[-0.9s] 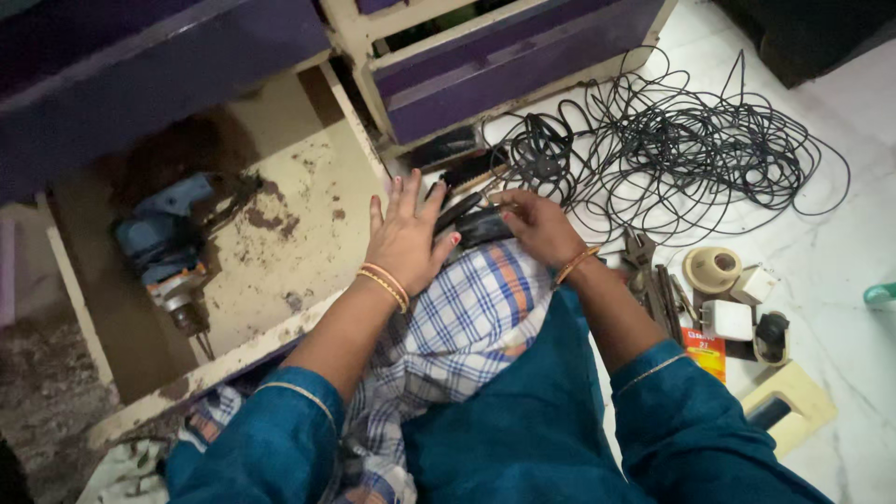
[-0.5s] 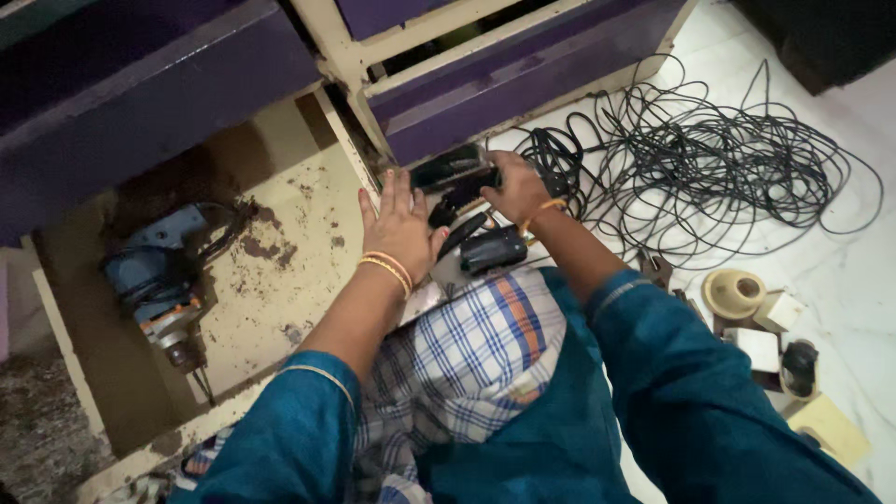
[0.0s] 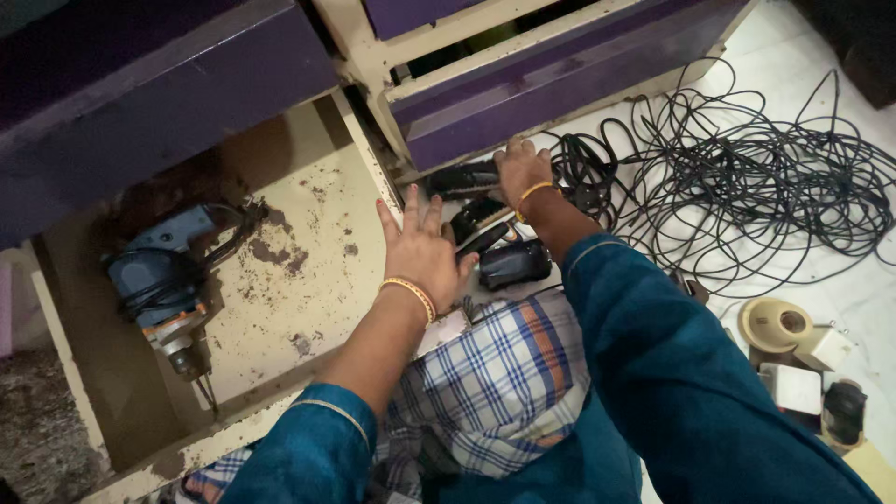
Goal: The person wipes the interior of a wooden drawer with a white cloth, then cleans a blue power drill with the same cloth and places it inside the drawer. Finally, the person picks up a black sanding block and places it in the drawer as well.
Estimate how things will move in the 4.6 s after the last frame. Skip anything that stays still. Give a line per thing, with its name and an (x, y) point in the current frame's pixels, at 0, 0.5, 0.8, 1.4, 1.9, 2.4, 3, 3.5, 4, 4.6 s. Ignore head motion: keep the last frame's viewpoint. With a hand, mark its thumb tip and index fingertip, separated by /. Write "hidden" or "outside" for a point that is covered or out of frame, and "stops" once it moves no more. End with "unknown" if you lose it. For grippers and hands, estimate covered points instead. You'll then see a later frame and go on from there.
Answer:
reddish-brown backed black brush (sanding block): (463, 178) (479, 187) (489, 194) (514, 218) (473, 237) (417, 212) (414, 214) (412, 221) (411, 278) (391, 288)
light wooden brush with black bristles: (476, 214) (476, 214) (476, 214) (476, 214) (476, 214) (476, 214) (474, 226) (520, 209) (488, 281) (405, 308)
left hand: (473, 260)/(438, 238) (476, 258)/(443, 195) (513, 239)/(477, 176) (476, 158)/(457, 157) (454, 182)/(486, 194) (402, 176)/(417, 174) (401, 179)/(423, 183) (397, 177)/(423, 189) (423, 221)/(433, 209) (385, 219)/(388, 201)
right hand: (493, 195)/(501, 161) (509, 194)/(522, 187) (534, 197)/(506, 208) (529, 244)/(536, 216) (485, 230)/(475, 173) (509, 207)/(497, 187) (495, 213)/(482, 195) (519, 185)/(522, 165) (508, 196)/(473, 181) (418, 236)/(432, 186)

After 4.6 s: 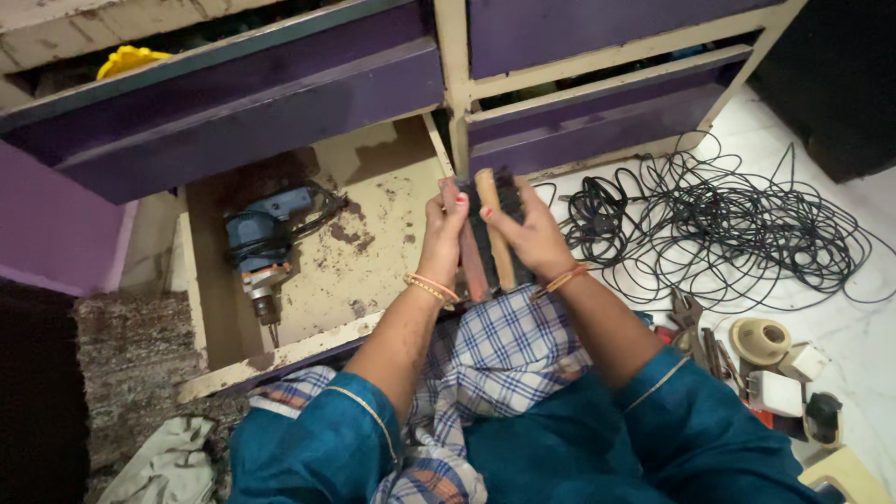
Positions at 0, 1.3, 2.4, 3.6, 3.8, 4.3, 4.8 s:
reddish-brown backed black brush (sanding block): (468, 241) (424, 241) (354, 234) (338, 225) (343, 209) (397, 146) (400, 143)
light wooden brush with black bristles: (500, 227) (499, 199) (398, 143) stops
left hand: (462, 198)/(456, 193) (412, 210)/(433, 219) (355, 229)/(359, 227) (337, 226)/(343, 218) (328, 225)/(355, 216) stops
right hand: (486, 211)/(497, 179) (516, 179)/(484, 184) (407, 187)/(398, 163) (332, 228)/(332, 191) (346, 249)/(330, 197) (383, 180)/(376, 142) (375, 180)/(379, 135)

